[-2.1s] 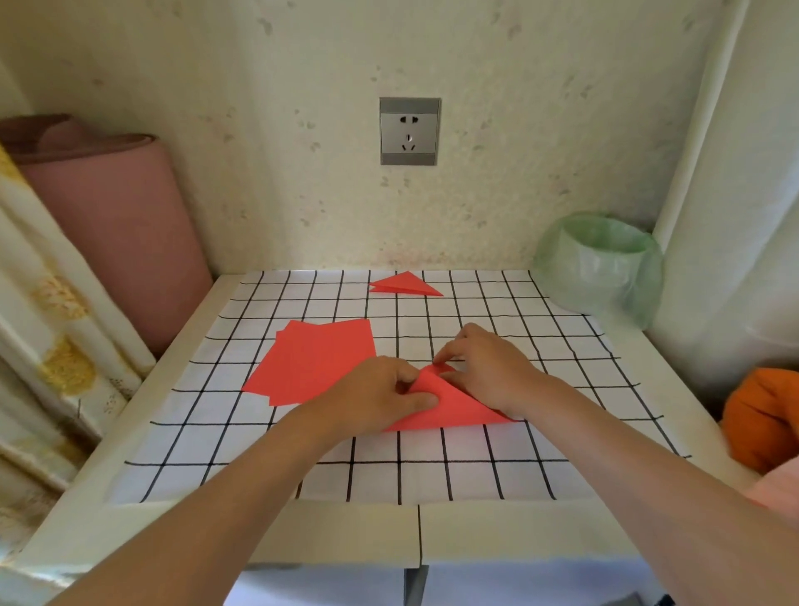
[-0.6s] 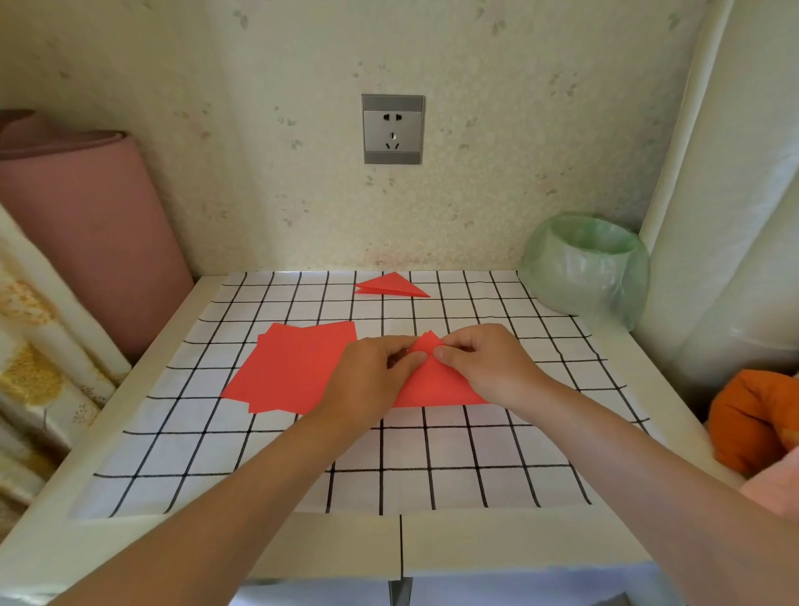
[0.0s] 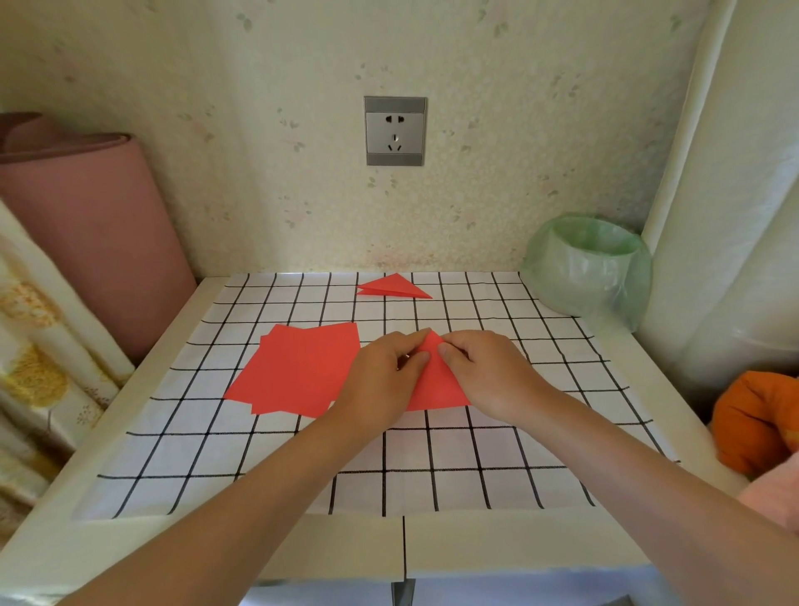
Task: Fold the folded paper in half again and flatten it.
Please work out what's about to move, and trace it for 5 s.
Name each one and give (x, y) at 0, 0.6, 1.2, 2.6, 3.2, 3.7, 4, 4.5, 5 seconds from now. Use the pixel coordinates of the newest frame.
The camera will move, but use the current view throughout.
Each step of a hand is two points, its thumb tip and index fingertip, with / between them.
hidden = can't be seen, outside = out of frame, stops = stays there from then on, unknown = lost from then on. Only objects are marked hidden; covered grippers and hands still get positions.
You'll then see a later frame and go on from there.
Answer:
red paper sheet: (433, 380) (437, 385) (431, 409) (436, 413) (431, 410) (432, 421) (428, 421) (436, 420) (437, 416)
left hand: (424, 350)/(434, 328) (426, 350)/(440, 333) (416, 382)/(420, 354) (438, 454)/(430, 464) (447, 479)/(448, 453) (421, 457)/(399, 467) (380, 448)/(365, 447) (406, 459)/(408, 450) (468, 470)/(453, 453)
right hand: (444, 342)/(440, 366) (441, 347)/(434, 359) (436, 375)/(431, 387) (449, 388)/(445, 406) (473, 446)/(462, 454) (468, 457)/(465, 467) (472, 456)/(469, 469) (467, 456)/(469, 469) (480, 449)/(476, 457)

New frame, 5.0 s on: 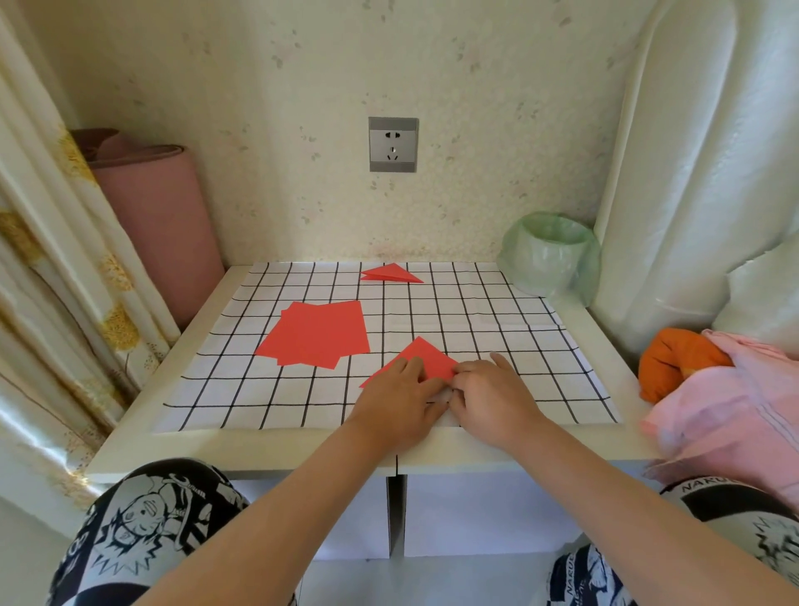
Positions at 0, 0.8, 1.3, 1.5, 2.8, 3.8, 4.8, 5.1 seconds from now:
red paper sheet: (423, 362) (437, 365) (429, 362) (424, 361) (409, 367) (371, 356) (398, 344) (414, 338)
left hand: (445, 397)/(435, 392) (432, 385)/(436, 371) (434, 376)/(433, 366) (424, 369)/(427, 361) (410, 339)/(409, 341) (368, 326)/(367, 334) (366, 326)/(370, 333) (333, 329)/(338, 335)
right hand: (455, 386)/(454, 396) (481, 371)/(480, 368) (437, 377)/(433, 373) (436, 373)/(432, 366) (422, 337)/(420, 338) (436, 326)/(435, 333) (410, 321)/(408, 325) (429, 316)/(425, 318)

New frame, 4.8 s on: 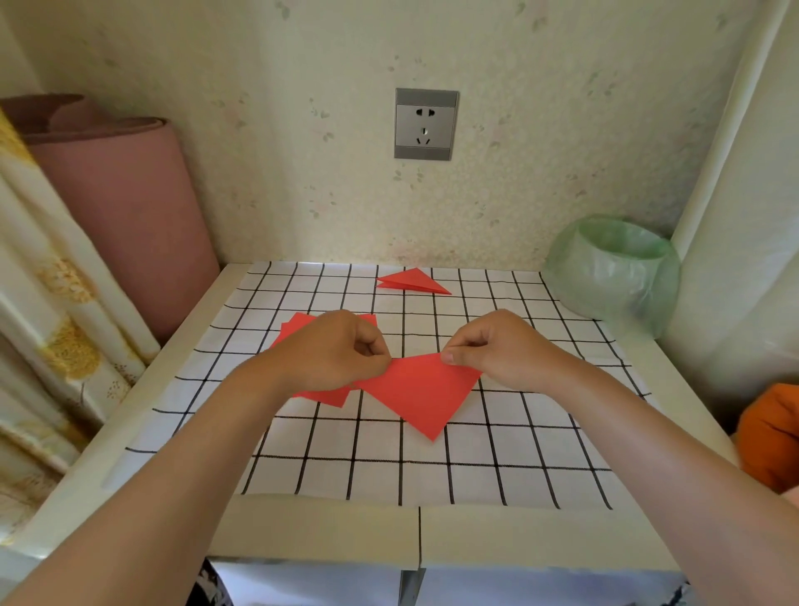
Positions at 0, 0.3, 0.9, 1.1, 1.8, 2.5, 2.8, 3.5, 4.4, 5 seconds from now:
red paper sheet: (424, 387) (444, 377) (421, 387) (409, 347) (426, 336) (438, 356) (455, 367) (460, 384) (444, 411) (461, 412)
left hand: (385, 361)/(389, 372) (341, 361)/(347, 369) (420, 358)/(423, 358) (396, 333)/(404, 338) (418, 359)/(436, 335) (423, 343)/(425, 305) (417, 349)/(423, 333) (415, 372)/(423, 359) (415, 387)/(432, 393) (451, 409)/(459, 415)
right hand: (441, 355)/(438, 362) (464, 349)/(461, 353) (438, 358)/(438, 315) (467, 347)/(435, 294) (435, 341)/(443, 351) (442, 347)/(445, 353) (454, 351)/(452, 354) (449, 369)/(452, 373) (432, 390)/(450, 385) (483, 425)/(464, 426)

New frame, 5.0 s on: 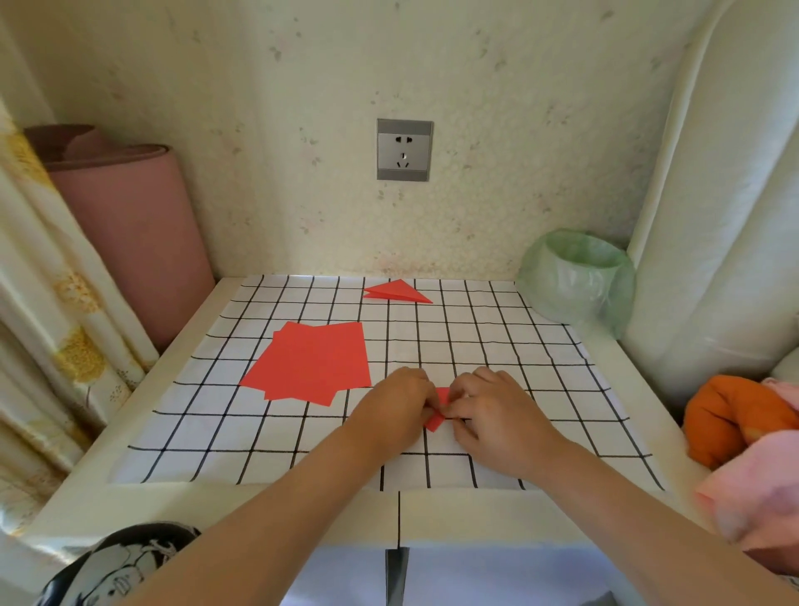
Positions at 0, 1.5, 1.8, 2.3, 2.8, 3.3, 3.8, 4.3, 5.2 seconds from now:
red paper sheet: (438, 407) (432, 403) (431, 403) (441, 404) (430, 405) (424, 401) (431, 406) (421, 378) (423, 393)
left hand: (429, 405)/(437, 411) (434, 440)/(430, 451) (434, 434)/(434, 441) (447, 403)/(432, 406) (439, 417)/(438, 398) (434, 419)/(432, 392) (428, 411)/(430, 371) (410, 364)/(413, 362) (419, 361)/(417, 370)
right hand: (457, 417)/(441, 421) (476, 405)/(455, 395) (474, 404)/(456, 398) (455, 403)/(446, 394) (442, 409)/(441, 394) (438, 401)/(438, 381) (438, 415)/(435, 392) (459, 395)/(423, 362) (432, 365)/(427, 370)

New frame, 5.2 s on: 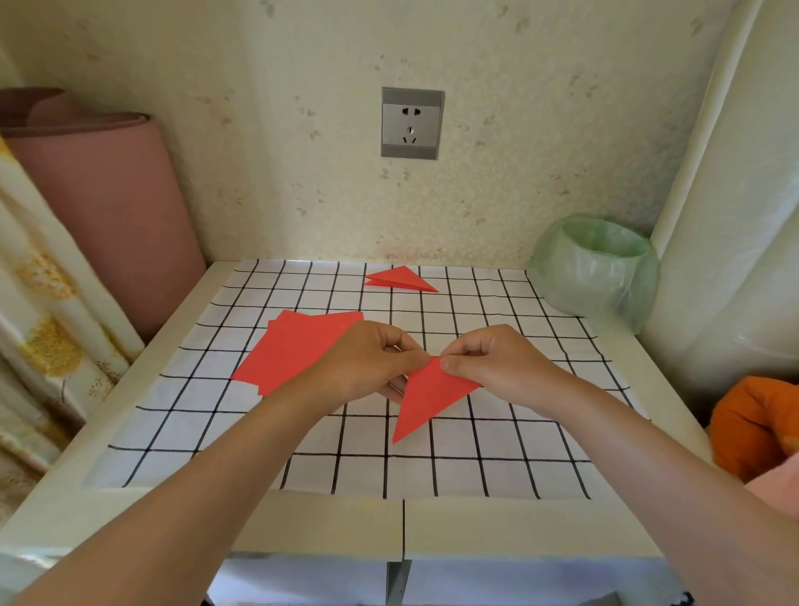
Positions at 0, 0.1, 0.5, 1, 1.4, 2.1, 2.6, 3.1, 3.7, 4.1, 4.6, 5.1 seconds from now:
red paper sheet: (431, 392) (429, 393) (421, 400) (397, 368) (408, 381) (407, 386) (415, 351) (429, 381) (433, 366) (450, 345) (402, 317) (410, 267)
left hand: (427, 358)/(424, 368) (426, 359)/(424, 369) (421, 363)/(415, 371) (387, 337)/(384, 346) (405, 349)/(401, 356) (391, 354)/(393, 361) (408, 329)/(409, 342) (425, 355)/(424, 363) (405, 345)/(413, 354) (358, 371)/(361, 385) (370, 301)/(374, 318) (369, 260)/(369, 245)
right hand: (440, 362)/(435, 367) (440, 360)/(433, 366) (431, 364)/(428, 371) (461, 353)/(456, 365) (432, 350)/(433, 364) (439, 352)/(432, 361) (452, 334)/(441, 341) (439, 332)/(431, 342) (434, 324)/(427, 328) (458, 304)/(449, 309) (413, 305)/(408, 309) (425, 258)/(423, 255)

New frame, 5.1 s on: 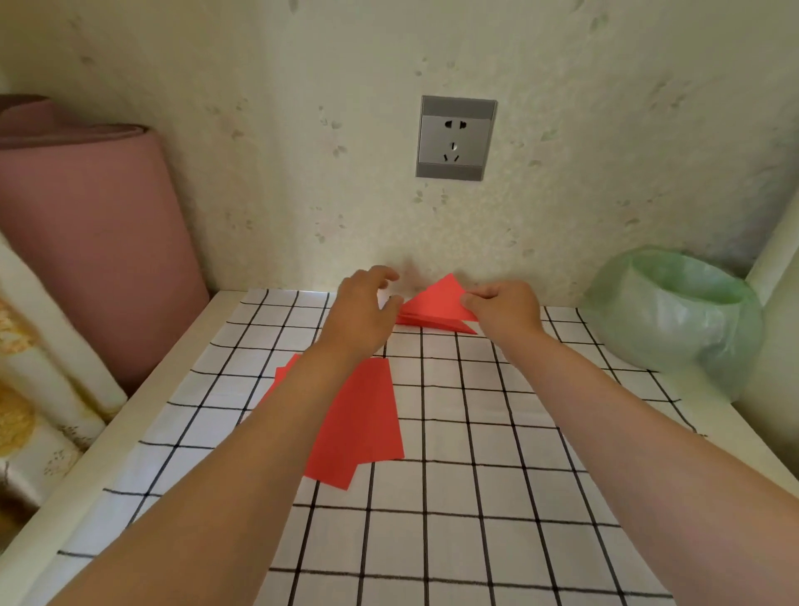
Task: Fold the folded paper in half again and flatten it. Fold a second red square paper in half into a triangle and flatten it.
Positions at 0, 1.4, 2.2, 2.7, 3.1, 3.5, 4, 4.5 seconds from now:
red paper sheet: (442, 302) (416, 314) (436, 315) stops
red paper sheet: (341, 425) (341, 425) (333, 417) (372, 417) (479, 450) (489, 459) (491, 446) (481, 433)
left hand: (399, 298)/(398, 279) (381, 324)/(387, 295) (304, 465)/(304, 395) (360, 467)/(381, 442) (460, 495)/(443, 506) (503, 509)/(438, 506) (485, 457)/(485, 457) (473, 425)/(467, 374)
right hand: (464, 296)/(461, 292) (415, 338)/(402, 320) (336, 460)/(333, 398) (419, 448)/(401, 443) (567, 469)/(504, 459) (490, 438)/(486, 404) (498, 422)/(496, 390) (500, 422)/(495, 429)

